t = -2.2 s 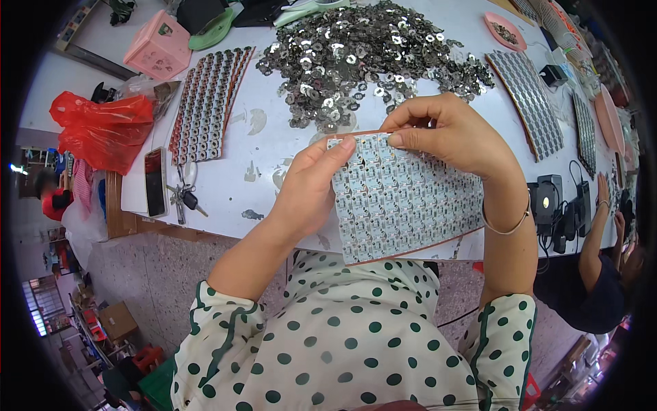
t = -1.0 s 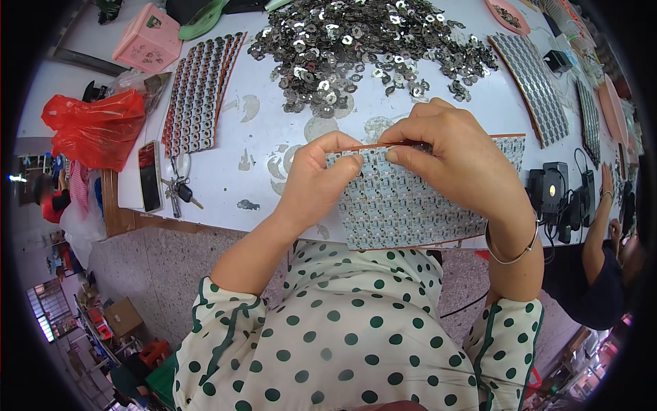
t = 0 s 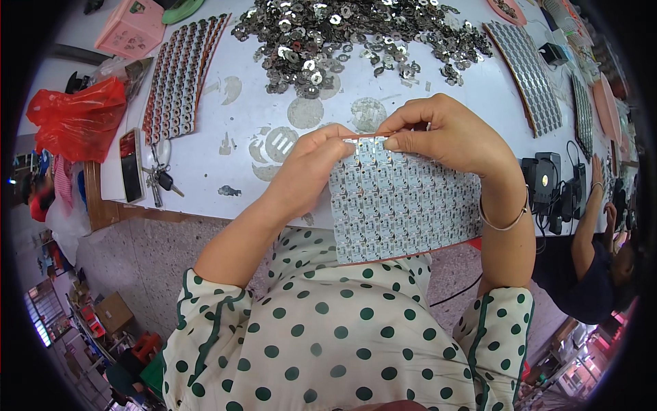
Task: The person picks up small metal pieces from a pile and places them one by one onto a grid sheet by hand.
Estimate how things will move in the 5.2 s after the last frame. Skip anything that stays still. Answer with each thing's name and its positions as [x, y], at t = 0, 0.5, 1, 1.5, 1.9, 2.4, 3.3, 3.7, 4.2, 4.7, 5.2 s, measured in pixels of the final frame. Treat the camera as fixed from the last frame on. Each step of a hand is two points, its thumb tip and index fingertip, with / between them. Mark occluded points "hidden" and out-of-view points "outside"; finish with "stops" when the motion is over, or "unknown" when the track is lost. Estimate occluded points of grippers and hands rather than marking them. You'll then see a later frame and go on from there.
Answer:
grid sheet with orange edges: [409, 197] [412, 191] [422, 189] [399, 191] [397, 192] [397, 157] [408, 170] [407, 157] stops
small round metal piece: hidden hidden hidden hidden hidden hidden [386, 212] [392, 182] [389, 191] [390, 187] [402, 188]
left hand: [350, 144]/[364, 147] [357, 151]/[368, 152] [367, 163]/[367, 150] [362, 138]/[362, 133] [362, 141]/[363, 135] [368, 195]/[374, 194] [363, 228]/[362, 234] [352, 225]/[357, 217] [369, 203]/[370, 194] [373, 198]/[380, 189] [395, 200]/[395, 191]
right hand: [389, 147]/[383, 139] [398, 151]/[392, 141] [413, 157]/[406, 143] [393, 147]/[391, 137] [391, 145]/[389, 138] [425, 213]/[418, 193] [405, 209]/[400, 196] [409, 190]/[404, 180] [405, 193]/[401, 184] [408, 188]/[405, 174] [411, 189]/[398, 166]

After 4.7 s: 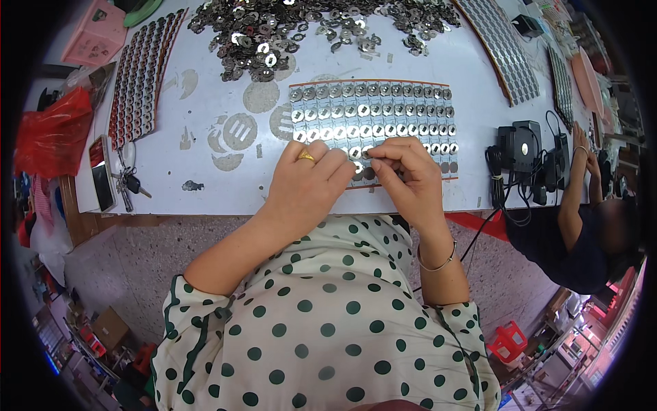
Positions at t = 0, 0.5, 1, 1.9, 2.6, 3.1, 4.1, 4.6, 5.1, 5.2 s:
small round metal piece: [357, 166] [368, 166] [372, 168] [355, 159] outside hidden hidden hidden hidden hidden
small round metal piece: hidden hidden hidden hidden hidden hidden [345, 83] [332, 93] [341, 153] [335, 174]
left hand: [341, 180]/[346, 169] [362, 178]/[359, 169] [349, 159]/[354, 154] [345, 154]/[347, 149] [334, 128]/[328, 101] [341, 125]/[334, 107] [344, 113]/[333, 92] [327, 106]/[323, 95] [320, 187]/[313, 141] [322, 199]/[317, 154]
right hand: [376, 166]/[372, 152] [378, 166]/[363, 143] [384, 162]/[373, 151] [367, 153]/[368, 150] outside [431, 16]/[425, 9] [360, 83]/[346, 69] [354, 81]/[346, 67] [355, 158]/[349, 145] [349, 177]/[341, 165]

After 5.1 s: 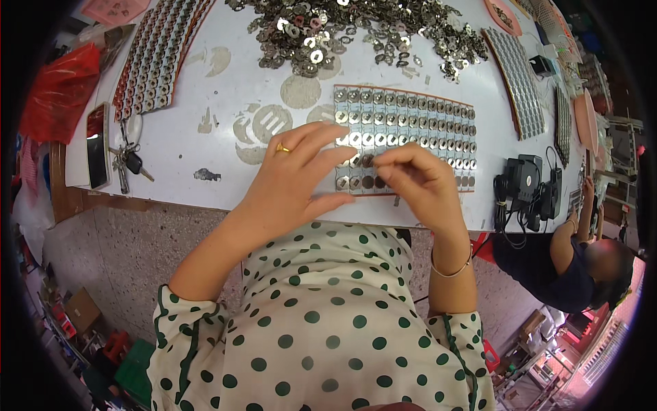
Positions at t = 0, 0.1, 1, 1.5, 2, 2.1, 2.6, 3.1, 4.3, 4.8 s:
small round metal piece: [373, 164] [361, 184] [365, 187] hidden hidden hidden hidden hidden hidden hidden
small round metal piece: hidden hidden hidden hidden [389, 82] [385, 82] [385, 137] [376, 180] [374, 193] hidden
left hand: [346, 196]/[347, 149] [343, 207]/[347, 162] [348, 204]/[345, 165] [345, 211]/[364, 196] [347, 213]/[362, 198] [348, 212]/[362, 198] [353, 206]/[363, 173] [360, 199]/[360, 184] [351, 212]/[356, 197] [351, 215]/[368, 198]
right hand: [385, 172]/[382, 158] [375, 189]/[369, 177] [371, 197]/[374, 186] [411, 79]/[413, 68] [397, 86]/[397, 68] [389, 87]/[389, 71] [385, 154]/[383, 127] [383, 189]/[382, 174] [380, 204]/[385, 195] [376, 70]/[362, 51]

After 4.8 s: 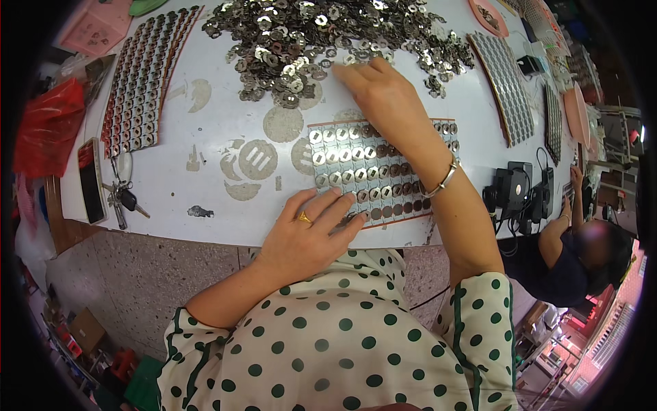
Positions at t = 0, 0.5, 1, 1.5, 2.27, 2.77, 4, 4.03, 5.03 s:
small round metal piece: hidden [381, 142] [401, 188] [368, 212] [373, 213] [373, 213] hidden hidden hidden
small round metal piece: hidden hidden hidden hidden hidden [406, 108] [379, 211] stops
left hand: [341, 236]/[357, 220] [350, 232]/[359, 211] [348, 229]/[359, 215] [350, 232]/[358, 216] [347, 229]/[366, 215] [351, 231]/[367, 211] stops
right hand: [357, 90]/[342, 72] [384, 143]/[378, 125] [404, 190]/[400, 177] [375, 219]/[376, 209] [410, 140]/[410, 129] [414, 113]/[412, 89] [385, 218]/[385, 206] [383, 218]/[384, 206] [396, 204]/[397, 195]

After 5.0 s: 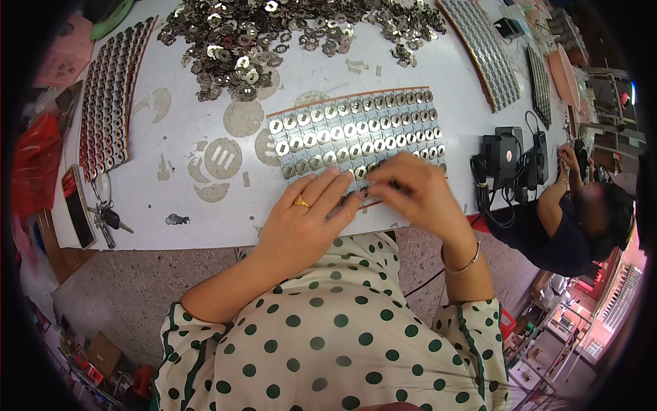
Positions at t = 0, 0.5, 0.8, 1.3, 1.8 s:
small round metal piece: hidden [355, 60] [393, 77] [392, 162] [371, 189]
left hand: [338, 215]/[349, 199] [342, 213]/[355, 198] [341, 214]/[356, 198] [339, 214]/[363, 195] [335, 215]/[362, 195]
right hand: [379, 185]/[379, 176] [359, 55]/[354, 47] [397, 75]/[388, 61] [392, 167]/[404, 137] [379, 193]/[379, 186]

